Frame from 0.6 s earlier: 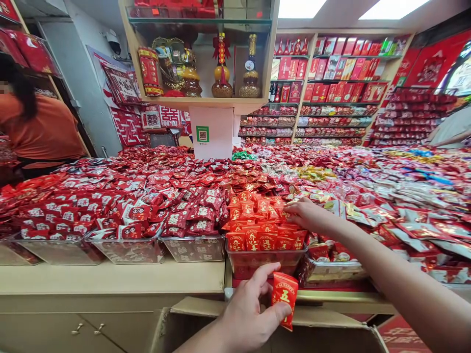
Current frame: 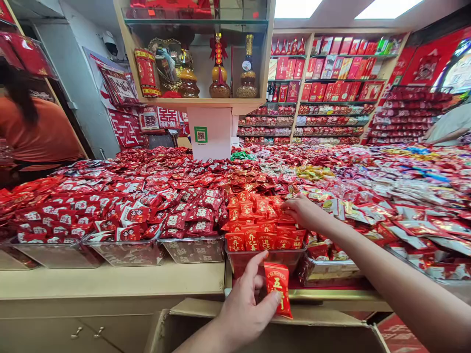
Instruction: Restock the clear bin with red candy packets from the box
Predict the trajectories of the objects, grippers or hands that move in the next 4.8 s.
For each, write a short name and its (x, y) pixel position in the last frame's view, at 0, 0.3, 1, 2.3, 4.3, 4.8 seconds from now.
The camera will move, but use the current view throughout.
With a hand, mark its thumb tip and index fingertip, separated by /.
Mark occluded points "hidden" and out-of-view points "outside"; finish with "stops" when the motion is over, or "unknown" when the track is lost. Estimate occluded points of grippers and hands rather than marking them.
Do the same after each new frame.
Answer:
red candy packet with gold characters: (277, 289) (276, 281) (329, 268) (290, 216) hidden hidden
left hand: (279, 294)/(268, 255) (277, 288)/(263, 251) (270, 235)/(276, 232) (272, 225)/(283, 221) unknown
right hand: (285, 209)/(281, 213) (289, 207)/(282, 206) (334, 269)/(331, 259) (300, 218)/(295, 219) unknown

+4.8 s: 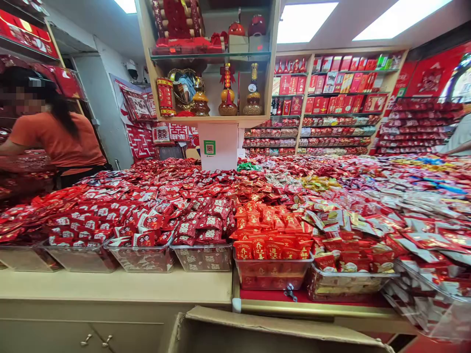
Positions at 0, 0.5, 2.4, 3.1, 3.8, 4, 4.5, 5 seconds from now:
red candy packet with gold characters: hidden (294, 316) (289, 263) (273, 209) (260, 200) (257, 202) (259, 205) (261, 204)

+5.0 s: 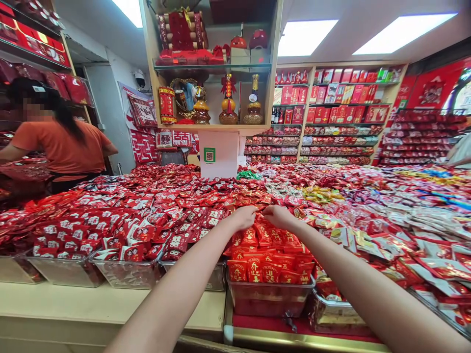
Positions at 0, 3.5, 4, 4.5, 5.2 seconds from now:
red candy packet with gold characters: hidden hidden (278, 343) (281, 333) (287, 213)
left hand: (261, 218)/(260, 213) (250, 288)/(271, 301) (271, 308)/(278, 312) (283, 331)/(278, 321) (282, 326)/(279, 322)

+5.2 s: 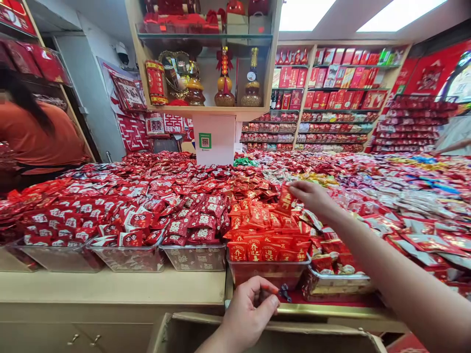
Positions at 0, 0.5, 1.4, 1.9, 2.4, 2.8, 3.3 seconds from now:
red candy packet with gold characters: (286, 197) (274, 212) hidden hidden hidden hidden hidden
red candy packet with gold characters: hidden hidden hidden hidden outside (281, 288) (286, 297)
left hand: (279, 298)/(277, 295) (277, 306)/(279, 302) (276, 294)/(274, 295) (280, 311)/(282, 308) (260, 277)/(275, 294) (280, 296)/(283, 288) (288, 307)/(292, 302)
right hand: (288, 192)/(287, 196) (270, 207)/(274, 212) outside unknown

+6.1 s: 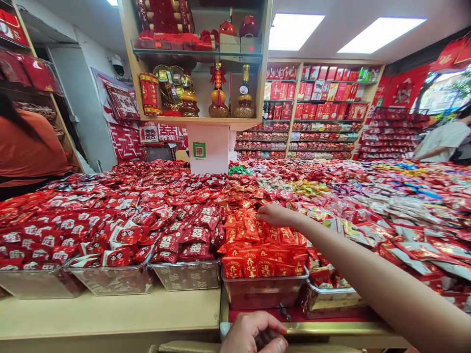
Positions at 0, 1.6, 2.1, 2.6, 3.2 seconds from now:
red candy packet with gold characters: hidden hidden hidden outside (279, 328)
left hand: (287, 345)/(286, 333) (281, 337)/(285, 332) (280, 338)/(284, 332) (253, 296)/(276, 315) (276, 312)/(275, 305)

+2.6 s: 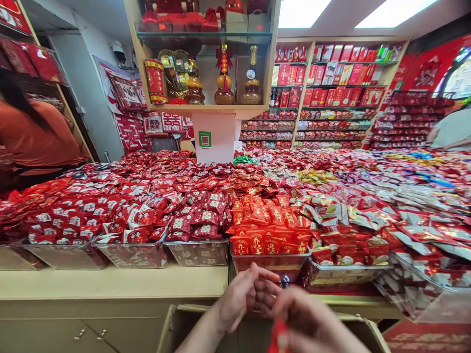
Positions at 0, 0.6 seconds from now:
red candy packet with gold characters: (278, 336) (281, 290)
left hand: (258, 264)/(278, 281) (278, 277)/(278, 273)
right hand: (274, 314)/(267, 306) (301, 300)/(287, 278)

